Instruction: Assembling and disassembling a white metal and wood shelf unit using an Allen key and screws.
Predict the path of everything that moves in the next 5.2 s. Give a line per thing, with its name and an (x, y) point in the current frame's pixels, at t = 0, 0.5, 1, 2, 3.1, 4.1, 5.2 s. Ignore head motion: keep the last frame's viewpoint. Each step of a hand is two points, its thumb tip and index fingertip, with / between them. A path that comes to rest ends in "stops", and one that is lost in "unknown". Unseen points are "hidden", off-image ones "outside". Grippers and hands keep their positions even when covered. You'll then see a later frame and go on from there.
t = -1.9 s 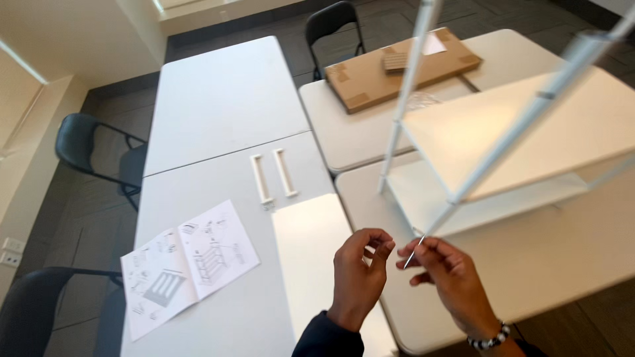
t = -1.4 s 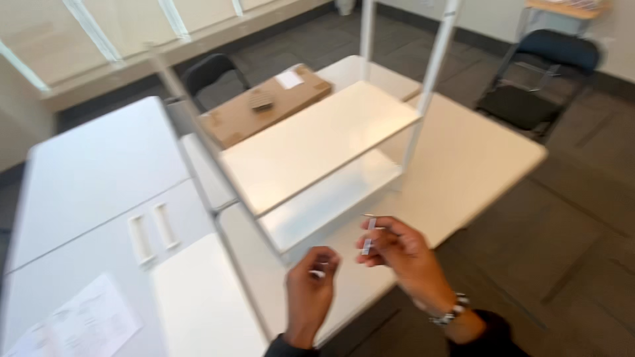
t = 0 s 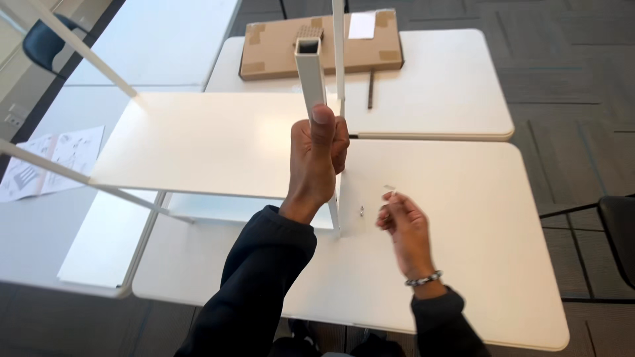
silver Allen key: (392, 192) (373, 207) (349, 216) (351, 211) (346, 215) (350, 211) (347, 198)
left hand: (316, 108)/(334, 158) (319, 111)/(336, 160) (326, 122)/(337, 164) (336, 119)/(337, 164) (329, 118)/(346, 163) (325, 119)/(344, 163) (326, 111)/(344, 158)
right hand: (390, 199)/(382, 200) (374, 202)/(367, 203) (348, 211)/(338, 212) (352, 210)/(345, 205) (345, 205)/(338, 210) (348, 215)/(340, 214) (350, 204)/(346, 202)

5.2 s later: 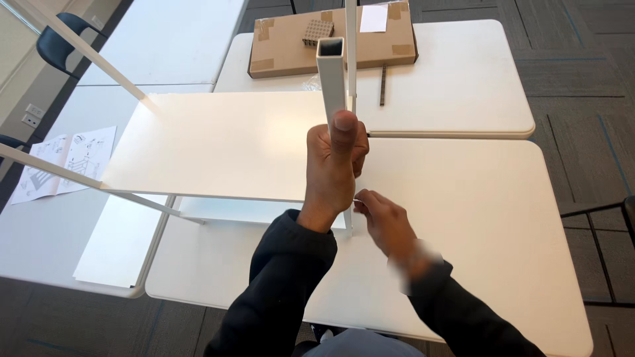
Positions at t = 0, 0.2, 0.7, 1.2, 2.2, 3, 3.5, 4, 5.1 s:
right hand: (361, 207)/(357, 205) (362, 188)/(361, 183) (362, 201)/(365, 184) (361, 221)/(356, 211) (413, 191)/(385, 164) (401, 208)/(376, 185) (404, 186)/(380, 165) (397, 186)/(375, 178) (378, 190)/(360, 190)

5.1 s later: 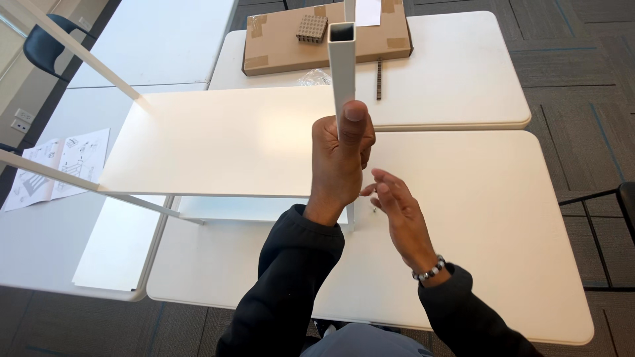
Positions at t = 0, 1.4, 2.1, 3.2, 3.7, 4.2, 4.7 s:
silver Allen key: (369, 192) (365, 193) (383, 181) (394, 208) (398, 219) (389, 209) (398, 194)
small silver screw: hidden (357, 194) (357, 194) (390, 211) (391, 222) (382, 213) (383, 209)
left hand: (350, 105)/(363, 155) (350, 104)/(362, 152) (349, 109)/(361, 153) (385, 246)/(388, 237) (388, 233)/(386, 219) (381, 256)/(380, 249) (395, 234)/(399, 228)
right hand: (381, 184)/(363, 184) (370, 193)/(368, 190) (382, 185)/(391, 168) (392, 213)/(386, 211) (390, 226)/(391, 224) (384, 215)/(383, 213) (398, 200)/(391, 196)

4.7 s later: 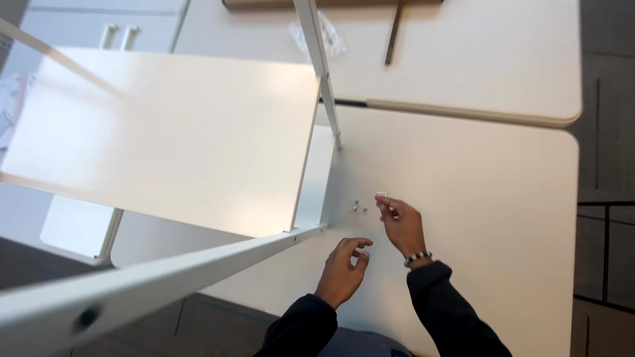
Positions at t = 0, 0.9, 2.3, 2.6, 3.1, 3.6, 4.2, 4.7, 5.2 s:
silver Allen key: (383, 197) (437, 319) (330, 59) (325, 44) (322, 48) (325, 54) (327, 56) (329, 34) (307, 18)
left hand: (365, 253)/(372, 245) (123, 247)/(174, 231) outside/(329, 22) outside/(326, 18) outside/(324, 14) outside outside outside/(311, 6) outside/(314, 2)
right hand: (381, 205)/(375, 198) (427, 211)/(409, 205) (345, 87)/(340, 88) (341, 84)/(334, 86) (339, 87)/(335, 83) (341, 95)/(334, 91) (358, 106)/(341, 94) (345, 53)/(344, 35) (337, 58)/(345, 48)

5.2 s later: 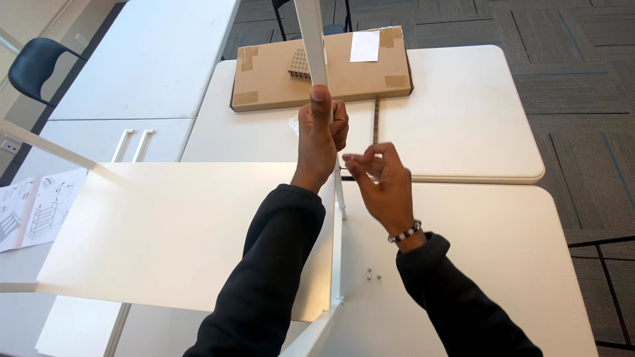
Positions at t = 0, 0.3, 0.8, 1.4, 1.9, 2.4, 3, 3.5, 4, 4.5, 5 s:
silver Allen key: (347, 165) (352, 177) (350, 172) (350, 158) (350, 163) (354, 218) stops
right hand: (349, 165)/(355, 157) (351, 194)/(353, 185) (361, 179)/(355, 170) (398, 153)/(361, 145) (385, 183)/(344, 176) (382, 172)/(354, 182) (362, 173)/(354, 179) (344, 167)/(344, 161) (347, 165)/(354, 157) stops

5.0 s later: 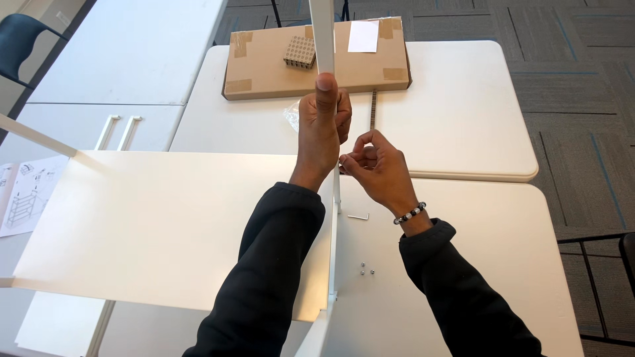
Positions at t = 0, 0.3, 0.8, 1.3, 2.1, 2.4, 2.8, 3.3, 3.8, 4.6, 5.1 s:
small silver screw: (341, 163) (342, 161) (342, 162) (341, 164) (342, 164) (342, 165) (344, 163) (342, 167) (340, 167) (368, 218) (369, 264)
left hand: (324, 78)/(337, 126) (322, 77)/(339, 125) (325, 78)/(331, 123) (325, 81)/(332, 124) (325, 76)/(337, 127) (324, 78)/(338, 128) (325, 75)/(332, 124) (325, 76)/(335, 128) (323, 73)/(336, 127) (343, 154)/(326, 123) (320, 220)/(324, 203)
right hand: (342, 160)/(353, 153) (342, 167)/(359, 156) (342, 156)/(342, 162) (341, 166)/(361, 155) (339, 157)/(339, 159) (339, 168)/(353, 159) (344, 161)/(346, 155) (339, 167)/(343, 161) (339, 163)/(340, 156) (374, 212)/(370, 216) (375, 263)/(369, 262)

